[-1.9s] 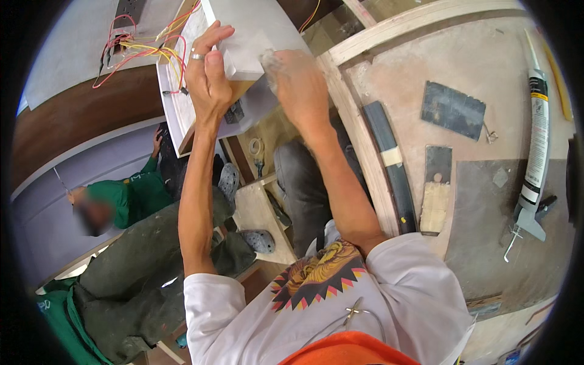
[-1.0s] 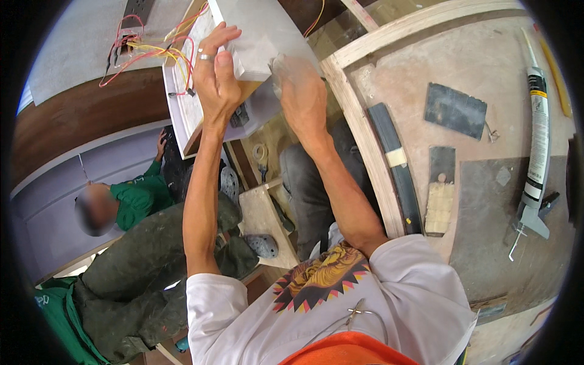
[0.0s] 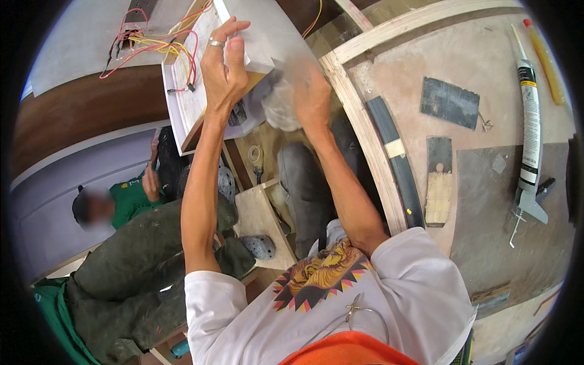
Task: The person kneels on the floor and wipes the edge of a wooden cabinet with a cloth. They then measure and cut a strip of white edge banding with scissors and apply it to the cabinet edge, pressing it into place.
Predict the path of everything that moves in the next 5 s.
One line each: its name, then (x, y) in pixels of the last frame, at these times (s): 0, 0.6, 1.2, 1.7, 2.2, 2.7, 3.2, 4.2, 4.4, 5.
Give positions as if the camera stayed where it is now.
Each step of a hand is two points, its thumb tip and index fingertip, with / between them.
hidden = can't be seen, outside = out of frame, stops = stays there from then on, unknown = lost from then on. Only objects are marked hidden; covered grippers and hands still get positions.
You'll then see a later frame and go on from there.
off-white wiping cloth: (279, 104) (296, 100) (302, 100) (293, 96) (299, 106) (285, 98) (291, 107) (297, 99) (301, 99) (297, 103)
right hand: (297, 70)/(296, 59) (314, 82)/(316, 75) (322, 80)/(326, 72) (316, 77)/(324, 70) (314, 75)/(318, 68) (310, 78)/(313, 71) (308, 73)/(308, 65) (317, 78)/(329, 71) (318, 79)/(327, 72) (315, 79)/(323, 71)

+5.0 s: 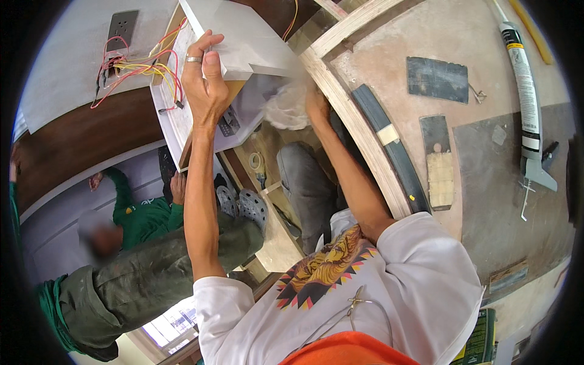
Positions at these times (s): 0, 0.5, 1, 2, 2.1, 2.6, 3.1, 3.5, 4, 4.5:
off-white wiping cloth: (287, 107) (274, 97) (282, 107) (288, 120) (295, 128) (240, 132) (175, 140) stops
left hand: (210, 55)/(218, 41) (208, 57)/(214, 43) (212, 51)/(219, 39) (216, 47)/(221, 39) (216, 50)/(221, 42) (228, 42)/(220, 34) (225, 29)/(225, 22) (216, 45)/(214, 35) unknown
right hand: (299, 80)/(306, 71) (292, 76)/(294, 68) (300, 79)/(303, 69) (278, 90)/(280, 80) (281, 96)/(283, 86) (102, 140)/(100, 124) (252, 145)/(260, 133) (393, 176)/(396, 143) (376, 142)/(377, 127) (392, 138)/(394, 127)

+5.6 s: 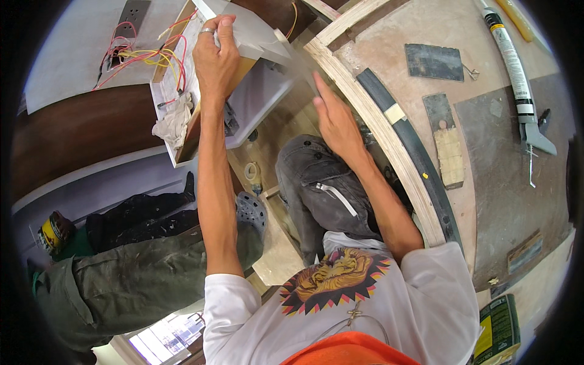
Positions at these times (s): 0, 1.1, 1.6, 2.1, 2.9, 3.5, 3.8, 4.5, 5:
metal file with wooden handle: (310, 80) (279, 64) (289, 49) (289, 51) (274, 62) (276, 63) (283, 56) (272, 56) (271, 61)
right hand: (317, 100)/(318, 76) (285, 75)/(279, 52) (274, 65)/(266, 50) (276, 52)/(279, 42) (279, 73)/(273, 50) (272, 61)/(263, 44) (281, 61)/(274, 43) (275, 70)/(268, 47) (272, 72)/(268, 48)

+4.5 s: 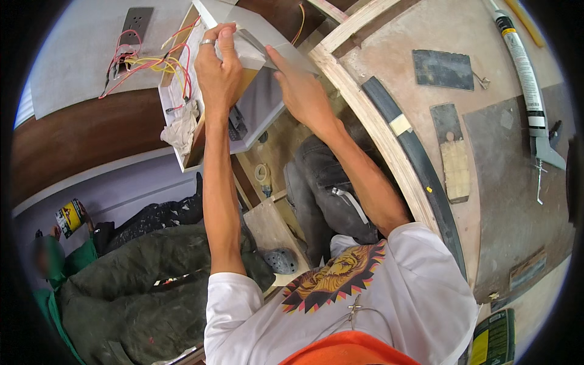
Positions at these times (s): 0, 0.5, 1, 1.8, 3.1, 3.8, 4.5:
metal file with wooden handle: (276, 64) (276, 68) (283, 65) (277, 67) (283, 59) (292, 52) (280, 78)
right hand: (279, 78)/(272, 54) (277, 79)/(272, 54) (276, 77)/(269, 57) (278, 73)/(270, 50) (273, 67)/(267, 56) (272, 64)/(275, 60) (277, 83)/(278, 50)

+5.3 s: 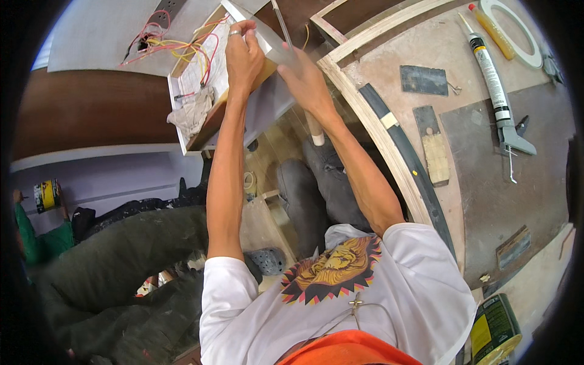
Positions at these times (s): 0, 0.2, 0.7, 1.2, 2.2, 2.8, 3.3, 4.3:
metal file with wooden handle: (296, 62) (308, 74) (346, 110) (472, 195) (472, 212) stops
roll of white edge banding: (511, 32) (511, 32) (511, 32) (511, 32) (512, 32) hidden (475, 7) (424, 78)
left hand: (249, 31)/(253, 25) (253, 30)/(257, 24) (271, 27)/(265, 21) (286, 45)/(282, 28) (273, 47)/(272, 32) (270, 47)/(268, 31) (280, 40)/(274, 26) (276, 33)/(270, 25)
right hand: (284, 68)/(289, 46) (294, 77)/(294, 59) (330, 105)/(332, 84) (465, 195)/(479, 174) (513, 60)/(515, 47) unknown

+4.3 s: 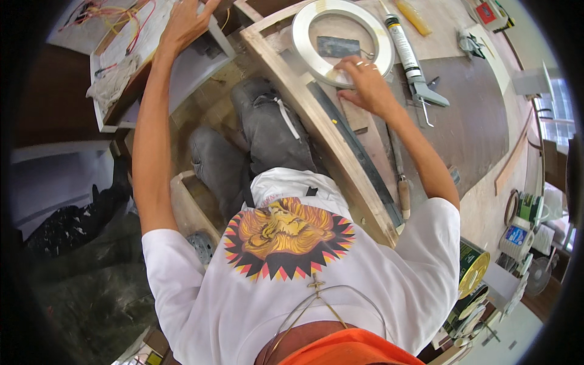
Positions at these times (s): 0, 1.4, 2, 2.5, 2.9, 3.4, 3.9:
left hand: (215, 0)/outside (232, 40)/(241, 35) (243, 46)/(244, 37) (238, 54)/(240, 44) (239, 34)/(246, 26) (234, 28)/(239, 23) (228, 26)/(227, 20)
right hand: (343, 89)/(341, 68) (293, 81)/(286, 74) (233, 22)/(230, 26) (229, 26)/(228, 31) (231, 25)/(233, 29) (228, 17)/(230, 23) (233, 16)/(232, 20)

